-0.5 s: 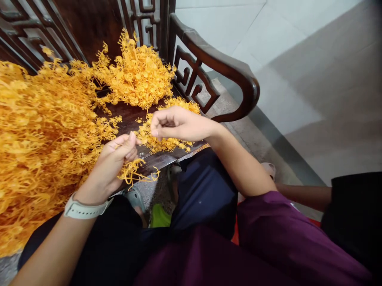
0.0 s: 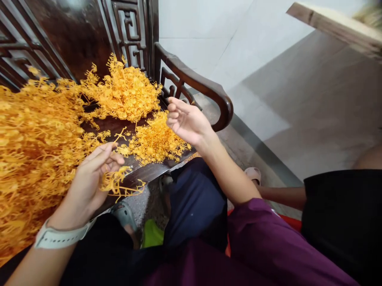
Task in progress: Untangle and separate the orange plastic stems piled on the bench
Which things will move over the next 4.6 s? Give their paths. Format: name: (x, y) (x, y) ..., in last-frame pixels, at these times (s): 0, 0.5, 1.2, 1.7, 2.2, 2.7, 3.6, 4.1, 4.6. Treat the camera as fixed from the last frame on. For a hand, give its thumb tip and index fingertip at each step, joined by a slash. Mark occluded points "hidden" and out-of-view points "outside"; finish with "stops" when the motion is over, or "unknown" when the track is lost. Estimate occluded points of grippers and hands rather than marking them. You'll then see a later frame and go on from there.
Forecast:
orange plastic branching stem: (117, 168) (119, 175) (115, 172) (114, 189) (104, 166) (110, 172) (110, 170) (102, 173) (99, 164)
left hand: (114, 146)/(117, 146) (113, 149)/(120, 148) (113, 158)/(113, 165) (104, 164)/(89, 175) (99, 145)/(102, 148) (102, 144)/(107, 148) (89, 142)/(91, 147) (94, 143)/(97, 149) (80, 138)/(84, 145)
right hand: (169, 94)/(170, 104) (124, 160)/(128, 153) (116, 173)/(132, 170) (121, 183)/(134, 181) (162, 123)/(167, 120) (151, 127)/(158, 130) (134, 155)/(133, 161) (109, 177)/(122, 169) (125, 138)/(138, 137)

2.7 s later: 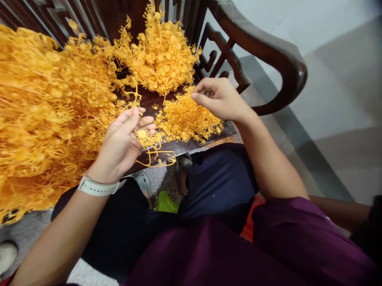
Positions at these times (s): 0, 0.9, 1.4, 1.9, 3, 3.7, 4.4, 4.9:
orange plastic branching stem: (145, 137) (147, 134) (141, 135) (137, 126) (145, 125) (168, 130) (170, 135) (169, 164)
left hand: (140, 107)/(145, 111) (130, 101)/(131, 106) (136, 101)/(137, 109) (122, 96)/(126, 103) (152, 128)/(148, 127) (170, 137)/(171, 136) (171, 140)/(172, 143) (175, 161)/(159, 173)
right hand: (191, 95)/(197, 100) (170, 123)/(169, 129) (148, 140)/(158, 136) (168, 99)/(178, 103) (207, 91)/(209, 88) (194, 88)/(193, 92) (161, 121)/(167, 131) (163, 151)/(181, 153)

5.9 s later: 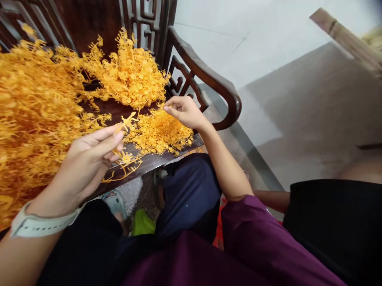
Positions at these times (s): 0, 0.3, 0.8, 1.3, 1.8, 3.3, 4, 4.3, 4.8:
orange plastic branching stem: (124, 145) (128, 144) (120, 143) (126, 142) (127, 150) (129, 149) (126, 155) (129, 157) (129, 153)
left hand: (126, 136)/(124, 135) (128, 134)/(129, 126) (108, 125)/(104, 115) (130, 141)/(120, 128) (136, 145)/(131, 132) (125, 137)/(117, 129) (132, 139)/(130, 148) (134, 144)/(132, 153) (131, 143)/(131, 138)
right hand: (160, 109)/(164, 113) (144, 128)/(145, 129) (132, 144)/(141, 147) (135, 136)/(140, 140) (134, 130)/(146, 129) (122, 149)/(132, 150) (124, 143)/(133, 139) (127, 138)/(136, 137) (125, 122)/(137, 126)

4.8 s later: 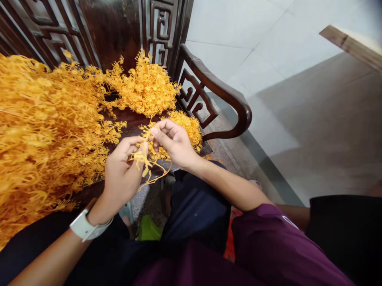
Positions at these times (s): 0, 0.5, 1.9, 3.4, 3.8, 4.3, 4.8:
orange plastic branching stem: (147, 157) (139, 154) hidden (162, 115) (193, 93) (224, 98) (213, 153)
left hand: (149, 149)/(148, 144) (139, 147)/(136, 142) unknown
right hand: (147, 130)/(154, 133) (144, 140)/(151, 141) (170, 176)/(172, 175) (178, 108)/(176, 114) (202, 98)/(197, 103) (251, 87)/(241, 100) (238, 143)/(238, 143)

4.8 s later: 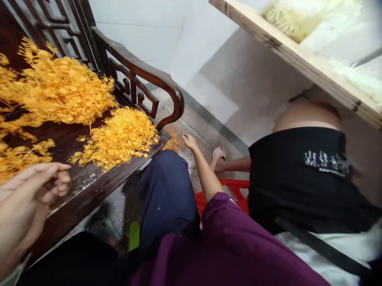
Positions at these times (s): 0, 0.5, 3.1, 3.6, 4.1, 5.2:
orange plastic sprig with flower heads: hidden hidden hidden hidden outside (53, 158)
left hand: (81, 156)/(91, 157) (77, 154)/(77, 156) unknown
right hand: (189, 125)/(190, 125) (123, 102)/(124, 103) (74, 102)/(79, 80) (38, 40)/(15, 68) (79, 141)/(58, 109) (38, 138)/(59, 139)

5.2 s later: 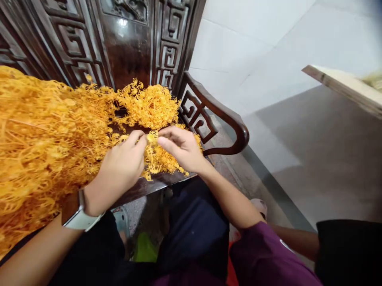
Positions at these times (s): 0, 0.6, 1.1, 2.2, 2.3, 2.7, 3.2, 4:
orange plastic sprig with flower heads: (152, 151) (150, 142) (154, 146) (154, 148) (153, 147) (153, 153) (154, 167) (126, 151)
left hand: (139, 150)/(144, 146) (152, 145)/(151, 145) (157, 149)/(151, 150) (160, 146)/(154, 160) (161, 145)/(154, 159) (162, 149)/(158, 159) (168, 159)/(157, 169) (139, 137)/(129, 146)
right hand: (162, 138)/(163, 141) (155, 140)/(157, 146) (156, 143)/(162, 146) (158, 145)/(165, 149) (157, 145)/(163, 149) (158, 141)/(164, 142) (166, 159)/(164, 154) (178, 149)/(178, 143)

